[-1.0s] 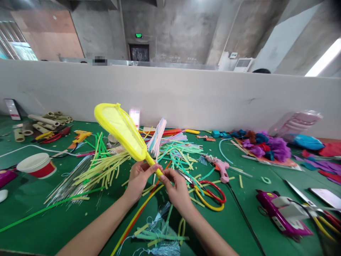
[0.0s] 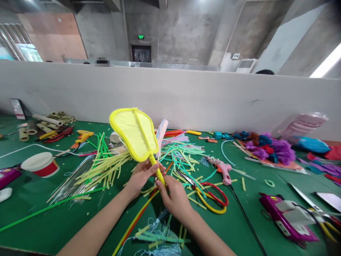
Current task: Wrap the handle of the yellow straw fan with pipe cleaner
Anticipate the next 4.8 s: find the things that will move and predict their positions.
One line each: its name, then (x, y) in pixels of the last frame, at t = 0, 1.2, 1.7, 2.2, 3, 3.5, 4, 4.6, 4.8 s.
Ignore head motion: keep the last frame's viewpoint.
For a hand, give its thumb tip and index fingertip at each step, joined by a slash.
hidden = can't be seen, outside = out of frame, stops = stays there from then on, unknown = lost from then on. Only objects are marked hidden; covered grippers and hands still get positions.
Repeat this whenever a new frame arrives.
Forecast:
yellow straw fan: (137, 137) (140, 139) (151, 138) (177, 147) (174, 144) (199, 145) (209, 136) (201, 138) (211, 143)
left hand: (159, 165)/(160, 166) (139, 155)/(146, 154) (144, 158)/(152, 161) (155, 164)/(159, 172) (160, 170)/(160, 174) (153, 157)/(158, 167) (150, 159)/(152, 158) (145, 134)/(143, 131) unknown
right hand: (158, 180)/(159, 188) (189, 200)/(169, 187) (163, 161)/(160, 157) (174, 156)/(175, 153) (172, 156)/(170, 154) (180, 154)/(178, 153) (186, 152)/(186, 150) (186, 153)/(188, 158) (194, 152)/(195, 158)

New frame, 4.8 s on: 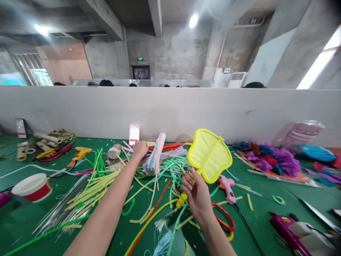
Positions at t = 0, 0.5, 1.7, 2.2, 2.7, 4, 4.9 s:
yellow straw fan: (207, 158) (217, 160) (171, 144) (179, 169) (161, 153) (154, 163) (155, 161)
yellow pipe cleaner: hidden (141, 215) (174, 228) (161, 193) (159, 186) (147, 204) (190, 230)
right hand: (191, 168)/(192, 174) (190, 167)/(191, 169) (166, 180)/(167, 184) (162, 192)/(158, 193) (162, 185)/(159, 188) (143, 203)/(140, 206) (145, 200)/(147, 203)

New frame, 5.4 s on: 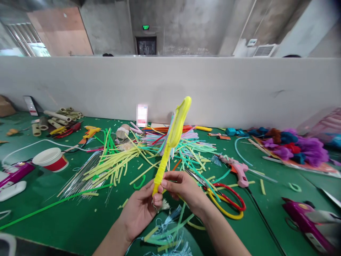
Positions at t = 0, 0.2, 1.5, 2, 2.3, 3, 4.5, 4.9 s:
yellow straw fan: (176, 130) (180, 142) (195, 128) (159, 122) (151, 126) (148, 116) (156, 147) (150, 131)
yellow pipe cleaner: (193, 225) (194, 225) (191, 224) (171, 179) (161, 181) (162, 181) (182, 228) (184, 220)
left hand: (157, 186)/(160, 180) (159, 188)/(162, 173) (166, 182)/(165, 179) (160, 176)/(159, 180) (159, 176)/(157, 182) (159, 178)/(161, 182) (162, 169)/(155, 169) (161, 162)/(157, 161)
right hand: (159, 182)/(157, 181) (162, 184)/(156, 173) (160, 177)/(160, 163) (163, 176)/(165, 180) (161, 180)/(162, 185) (162, 177)/(165, 182) (153, 184)/(156, 188) (157, 184)/(160, 187)

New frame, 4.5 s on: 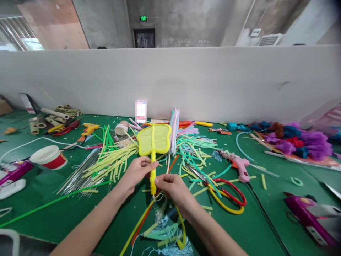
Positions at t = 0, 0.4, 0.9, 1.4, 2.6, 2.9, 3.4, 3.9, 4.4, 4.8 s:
yellow straw fan: (154, 144) (148, 127) (149, 120) (148, 132) (124, 138) (109, 131) (115, 122) (139, 115) (143, 117) (130, 109)
yellow pipe cleaner: (182, 224) (184, 216) (186, 213) (178, 223) (169, 230) (137, 208) (152, 182) (156, 176) (155, 180) (158, 175)
lilac pipe cleaner: hidden hidden hidden hidden (157, 122) (154, 114) (30, 154) (69, 190) stops
left hand: (161, 165)/(154, 166) (159, 159)/(156, 158) (163, 146)/(164, 146) (160, 144)/(151, 153) (143, 155)/(130, 172) (137, 159)/(122, 181) (148, 140)/(144, 149) (163, 136)/(155, 152) (164, 139)/(155, 150) (164, 133)/(152, 150)
right hand: (151, 181)/(155, 185) (156, 181)/(159, 184) (157, 178)/(160, 184) (160, 182)/(157, 192) (137, 204)/(139, 207) (133, 211)/(135, 209) (147, 180)/(147, 184) (153, 178)/(152, 182) (159, 179)/(155, 186) (166, 178)/(160, 178)

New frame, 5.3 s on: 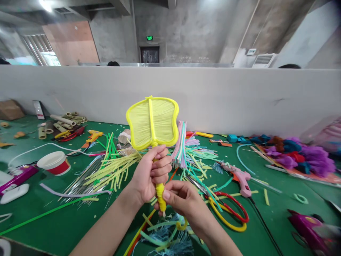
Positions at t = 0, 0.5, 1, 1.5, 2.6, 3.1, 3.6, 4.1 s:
yellow straw fan: (153, 128) (159, 121) (162, 121) (148, 126) (146, 123) (152, 114) (154, 122) (156, 131)
yellow pipe cleaner: (161, 195) (162, 190) (169, 186) (163, 190) (162, 198) (164, 184) (164, 184) (166, 190)
left hand: (168, 146)/(158, 158) (173, 143)/(163, 155) (175, 147)/(167, 155) (168, 146)/(157, 155) (163, 145)/(152, 158) (168, 143)/(162, 153) unknown
right hand: (163, 190)/(160, 200) (163, 186)/(161, 197) (159, 183)/(163, 192) (162, 188)/(162, 196) (163, 197)/(160, 203) (165, 186)/(164, 192) (167, 183)/(165, 189) (166, 186)/(165, 196)

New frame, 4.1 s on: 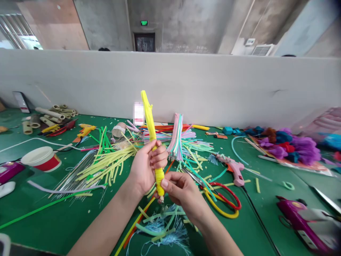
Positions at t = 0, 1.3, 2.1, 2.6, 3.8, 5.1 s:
yellow straw fan: (150, 122) (148, 117) (138, 117) (124, 120) (139, 118) (120, 93)
left hand: (157, 140)/(156, 145) (155, 135)/(153, 148) (149, 137)/(148, 148) (149, 135)/(144, 153) (150, 134)/(147, 147) (138, 127)/(139, 148)
right hand: (161, 180)/(160, 189) (163, 180)/(163, 191) (163, 178)/(164, 185) (161, 184)/(161, 191) (155, 188)/(155, 197) (158, 179)/(157, 199)

